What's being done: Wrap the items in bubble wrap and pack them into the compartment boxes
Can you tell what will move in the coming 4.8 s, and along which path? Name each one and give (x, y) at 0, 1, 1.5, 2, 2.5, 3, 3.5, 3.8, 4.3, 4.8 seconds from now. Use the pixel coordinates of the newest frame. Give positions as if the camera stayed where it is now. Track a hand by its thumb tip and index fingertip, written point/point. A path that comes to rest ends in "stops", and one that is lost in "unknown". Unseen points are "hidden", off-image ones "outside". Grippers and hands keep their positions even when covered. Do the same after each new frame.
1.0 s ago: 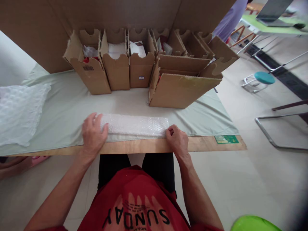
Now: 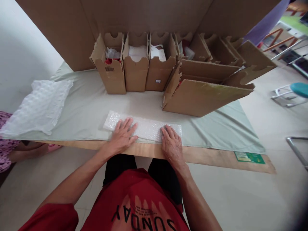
small bubble wrap strip: (143, 128) (146, 129) (150, 133) (145, 129) (146, 120) (144, 119) (144, 120) (146, 120) (146, 119) (146, 122)
left hand: (135, 135)/(136, 124) (114, 111)/(114, 112) (139, 114)/(146, 110) (136, 142)/(140, 144) (140, 129)/(138, 129) (135, 130)/(134, 120) (136, 139)/(141, 135) (136, 135)/(139, 136) (136, 136)/(139, 131) (137, 130)/(137, 124)
right hand: (164, 136)/(160, 128) (173, 141)/(171, 137) (159, 158)/(153, 151) (160, 156)/(159, 141) (153, 132)/(154, 123) (153, 131)/(154, 122) (153, 132)/(152, 123) (151, 139)/(152, 129) (150, 133)/(147, 134) (152, 132)/(151, 126)

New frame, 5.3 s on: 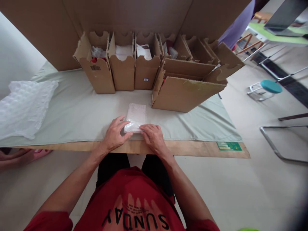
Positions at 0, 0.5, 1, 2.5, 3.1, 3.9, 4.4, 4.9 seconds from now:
small bubble wrap strip: (136, 119) (137, 124) (136, 122) (204, 109) (217, 55) (171, 88) (176, 84) hidden
cardboard box with red snack packets: (186, 86) (186, 86) (186, 86) (186, 86) (195, 86) (193, 88) (193, 85) (184, 94)
left hand: (130, 131)/(130, 123) (129, 125)/(128, 125) (125, 128)/(122, 123) (167, 87)/(175, 74) (168, 96)/(175, 95) (166, 98)/(175, 96) (168, 91)/(175, 88) unknown
right hand: (142, 131)/(138, 129) (145, 127)/(145, 121) (142, 127)/(138, 122) (217, 108)/(213, 107) (225, 55)/(226, 59) (170, 88)/(166, 92) (188, 74)/(183, 75) (209, 94)/(209, 88)

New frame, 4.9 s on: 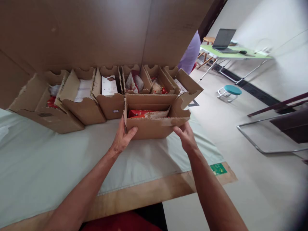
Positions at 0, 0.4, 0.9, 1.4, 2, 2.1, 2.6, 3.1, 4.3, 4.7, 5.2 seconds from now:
cardboard box with red snack packets: (155, 119) (133, 144) (108, 155) (99, 152) outside outside outside outside outside stops
cardboard box with barcode: (46, 106) (46, 106) (46, 106) (46, 106) (46, 106) (46, 106) (46, 106) (46, 106) (46, 106) (45, 109) (33, 110)
right hand: (173, 126)/(174, 115) (159, 148)/(154, 136) (153, 161)/(149, 141) (150, 164)/(144, 150) (34, 163)/(48, 142) outside/(16, 139) (62, 155)/(67, 144) (78, 159)/(73, 156) (79, 144)/(78, 133) (67, 133)/(71, 117) (61, 133)/(67, 116)

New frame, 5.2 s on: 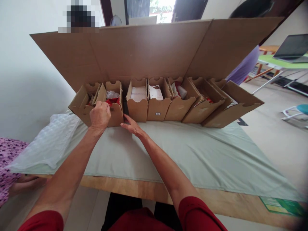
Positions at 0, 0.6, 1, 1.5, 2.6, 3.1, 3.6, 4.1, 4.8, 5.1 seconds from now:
cardboard box with white sheets: (138, 101) (138, 101) (138, 101) (133, 104) stops
cardboard box with small white label: (159, 101) (159, 101) (159, 101) (159, 101) (153, 102) (155, 100) (152, 102) stops
cardboard box with red and white wrappers: (180, 100) (180, 100) (180, 100) (180, 100) (180, 100) (180, 100) (181, 100) (175, 101) stops
left hand: (108, 107)/(108, 108) (128, 107)/(132, 99) (135, 104)/(134, 103) (130, 109)/(129, 107) (149, 107)/(149, 107) (159, 109)/(161, 103) (175, 104)/(174, 105) (170, 106)/(170, 107) (140, 155)/(140, 147) (141, 158)/(142, 151)
right hand: (119, 124)/(122, 113) (145, 124)/(143, 118) (142, 128)/(146, 116) (140, 130)/(141, 119) (155, 124)/(161, 116) (157, 122)/(160, 116) (167, 122)/(175, 117) (173, 122)/(178, 117) (200, 109)/(207, 99) (192, 106)/(195, 104)

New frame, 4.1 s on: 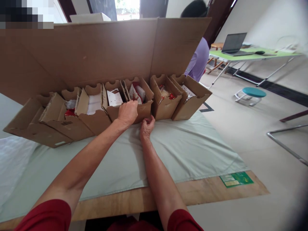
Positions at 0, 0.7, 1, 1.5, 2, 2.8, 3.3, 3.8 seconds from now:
cardboard box with printed white packets: (190, 98) (190, 98) (190, 98) (186, 97) (182, 97) (182, 97) (182, 97) (185, 97)
left hand: (133, 106)/(136, 107) (113, 163)/(113, 154) (114, 165)/(115, 157) (114, 166)/(115, 158) (112, 175)/(115, 165) (110, 182)/(112, 171) (128, 160)/(131, 156) (133, 160)/(136, 156)
right hand: (144, 120)/(148, 115) (161, 105)/(166, 94) (155, 103)/(158, 100) (192, 105)/(199, 96) (177, 125)/(177, 114) (147, 182)/(143, 171) (196, 91)/(196, 96) (185, 99)/(187, 97)

